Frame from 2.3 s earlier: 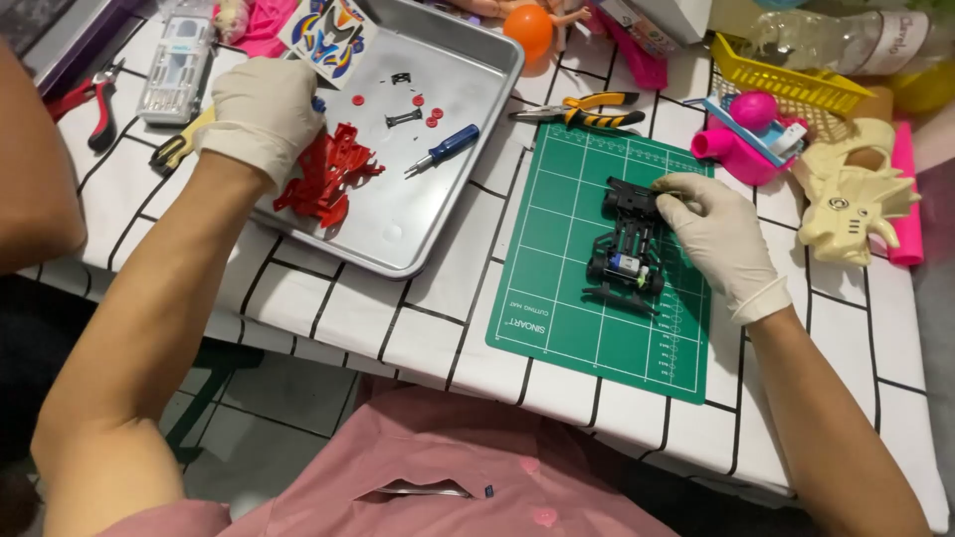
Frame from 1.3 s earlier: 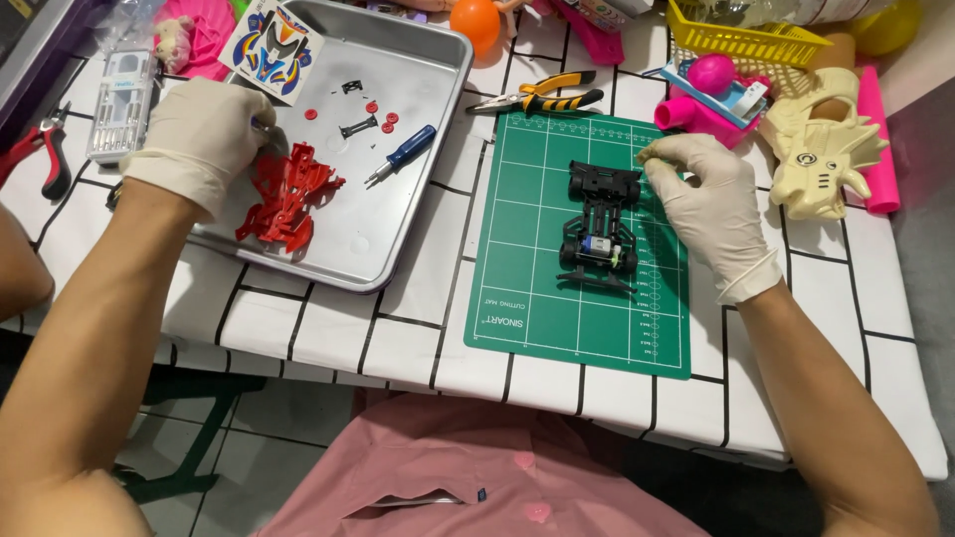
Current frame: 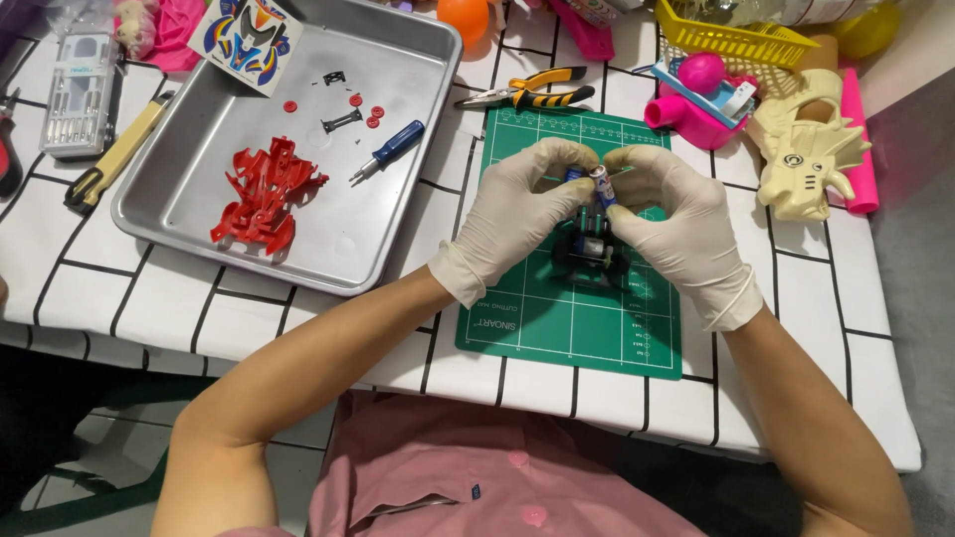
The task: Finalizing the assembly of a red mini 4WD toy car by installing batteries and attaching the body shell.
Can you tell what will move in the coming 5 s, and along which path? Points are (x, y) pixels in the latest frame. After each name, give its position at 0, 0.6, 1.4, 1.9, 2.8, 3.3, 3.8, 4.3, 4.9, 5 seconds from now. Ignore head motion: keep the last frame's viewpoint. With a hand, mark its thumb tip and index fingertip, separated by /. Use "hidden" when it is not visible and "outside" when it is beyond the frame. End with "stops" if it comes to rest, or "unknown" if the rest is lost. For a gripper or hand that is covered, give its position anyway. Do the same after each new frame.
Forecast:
blue and white AA battery: (604, 188) (632, 195) (602, 221) stops
blue and white AA battery: (575, 178) hidden hidden hidden hidden hidden hidden hidden (594, 201) (605, 185)
left hand: (605, 178)/(600, 152) (590, 292)/(589, 212) (600, 301)/(604, 237) (597, 301)/(599, 231) (595, 301)/(591, 239) (599, 298)/(595, 215) (600, 296)/(597, 200) (562, 169)/(585, 147) (596, 175)/(576, 168) (586, 162)/(574, 140)
right hand: (604, 205)/(606, 156) (644, 220)/(632, 180) (617, 245)/(608, 228) (616, 239)/(607, 223) (609, 235)/(598, 226) (606, 233)/(598, 228) (604, 226)/(594, 217) (619, 199)/(607, 192) (587, 224)/(598, 195) (624, 180)/(626, 166)

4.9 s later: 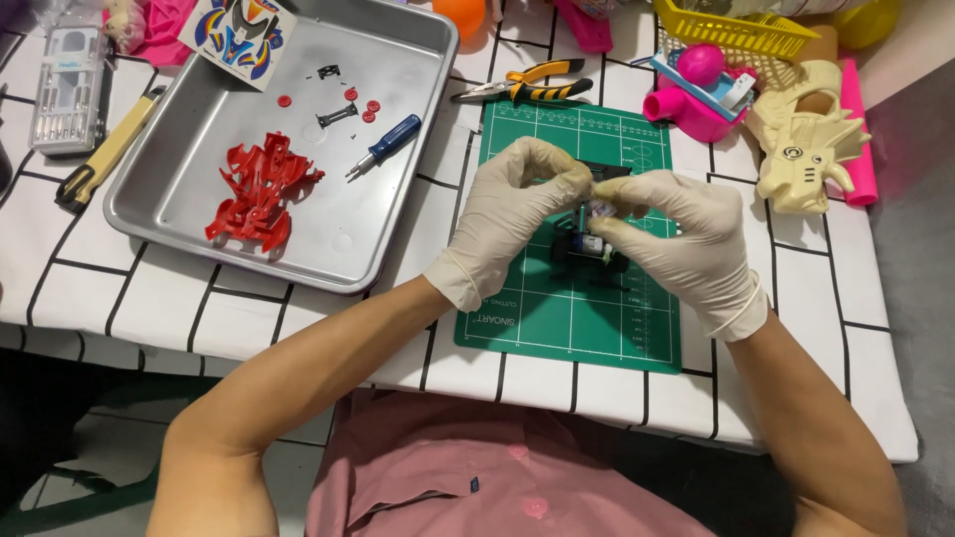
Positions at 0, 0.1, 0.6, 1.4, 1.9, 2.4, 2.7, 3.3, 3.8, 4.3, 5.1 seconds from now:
black toy car chassis: (591, 228) (591, 228) (597, 225) (595, 226) (605, 215) (598, 207) (596, 206) stops
blue and white AA battery: (600, 212) (600, 212) (600, 212) (604, 212) (612, 214) (610, 195) (605, 193) stops
blue and white AA battery: (595, 197) (606, 180) (631, 172) (621, 184) (626, 195) (601, 197) (594, 192) (588, 193) stops
left hand: (598, 171)/(577, 163) (588, 158)/(574, 135) (599, 264)/(574, 155) (589, 275)/(569, 186) (589, 277)/(575, 212) (589, 268)/(569, 206) (588, 270)/(577, 187) (583, 270)/(577, 208) stops
right hand: (588, 220)/(599, 190) (626, 176)/(628, 161) (641, 174)/(642, 157) (628, 190)/(632, 165) (642, 208)/(642, 179) (612, 226)/(609, 208) (600, 208)/(601, 217) (599, 212)/(600, 215) (592, 203)/(600, 218) (586, 210)/(598, 221) (581, 205)/(591, 215)

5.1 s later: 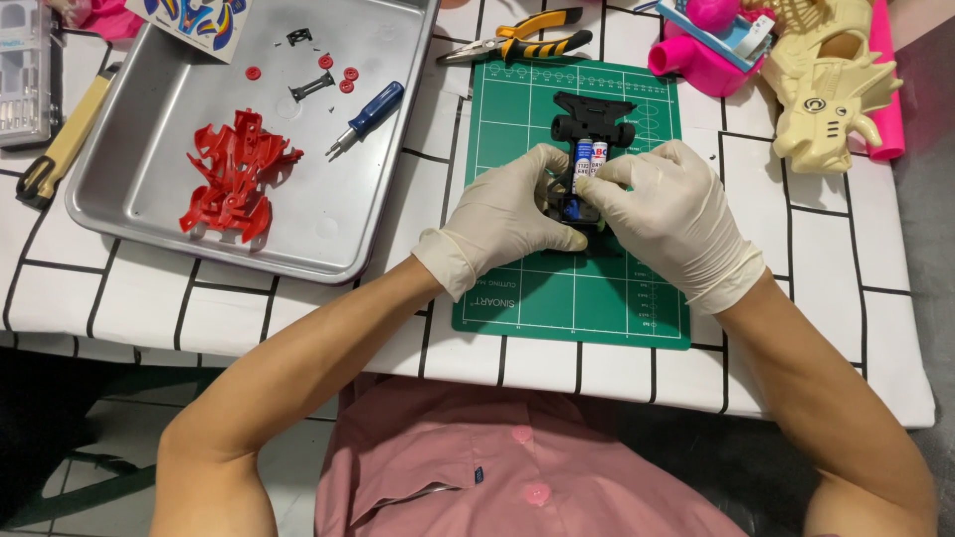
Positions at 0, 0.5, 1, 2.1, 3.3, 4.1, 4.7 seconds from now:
blue and white AA battery: (598, 158) (596, 156) (593, 155) (609, 174) (605, 180) stops
left hand: (582, 250)/(571, 180) (585, 246)/(574, 176) (594, 164)/(586, 156) (640, 201)/(620, 184) (628, 207)/(612, 188) stops
right hand: (580, 174)/(591, 185) (584, 180)/(580, 183) (586, 180)/(590, 191) (625, 151)/(634, 121) (598, 149)/(627, 123) stops

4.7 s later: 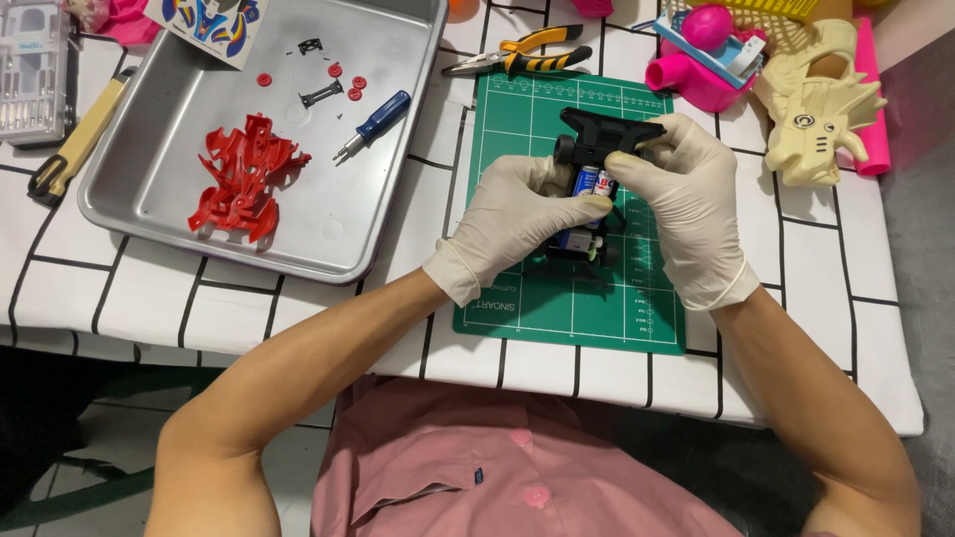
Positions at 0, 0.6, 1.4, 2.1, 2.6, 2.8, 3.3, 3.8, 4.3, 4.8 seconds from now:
right hand: (595, 155)/(619, 134) (596, 155)/(619, 134) (594, 155)/(618, 133) (593, 155)/(616, 134) (592, 156)/(616, 134) (597, 154)/(621, 121) (598, 157)/(625, 115) (598, 157)/(623, 115) stops

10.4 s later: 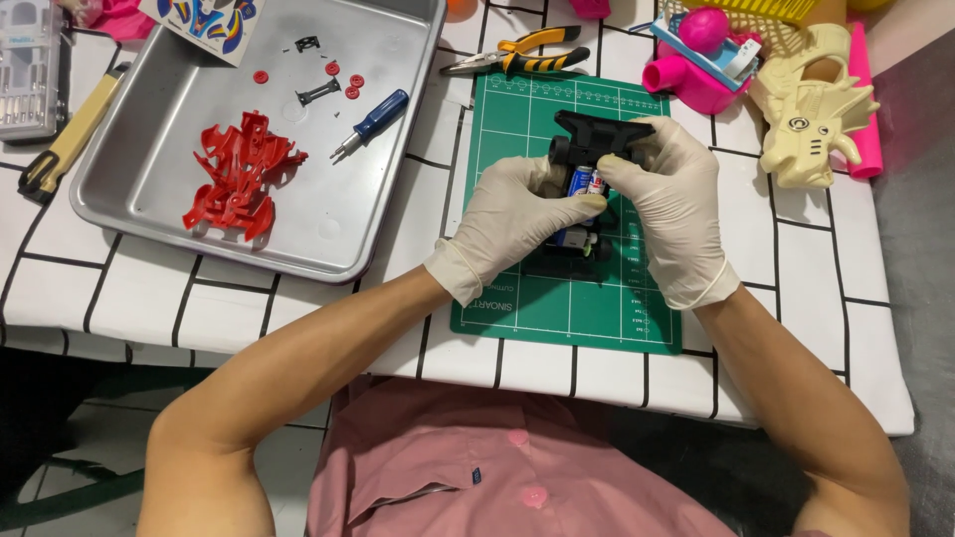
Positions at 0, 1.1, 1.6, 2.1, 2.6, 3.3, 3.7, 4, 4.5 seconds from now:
left hand: (627, 211)/(609, 193) (635, 209)/(620, 192) (636, 214)/(619, 193) (631, 209)/(618, 189) (629, 212)/(616, 191) (605, 185)/(603, 176) (585, 157)/(592, 168) (611, 164)/(605, 159) (609, 170)/(601, 164)
right hand: (586, 155)/(605, 127) (599, 160)/(619, 123) (616, 168)/(625, 124) (614, 159)/(623, 104) (595, 155)/(621, 106) (643, 133)/(642, 91) (631, 152)/(641, 109) (605, 173)/(602, 117) (601, 177)/(605, 109)

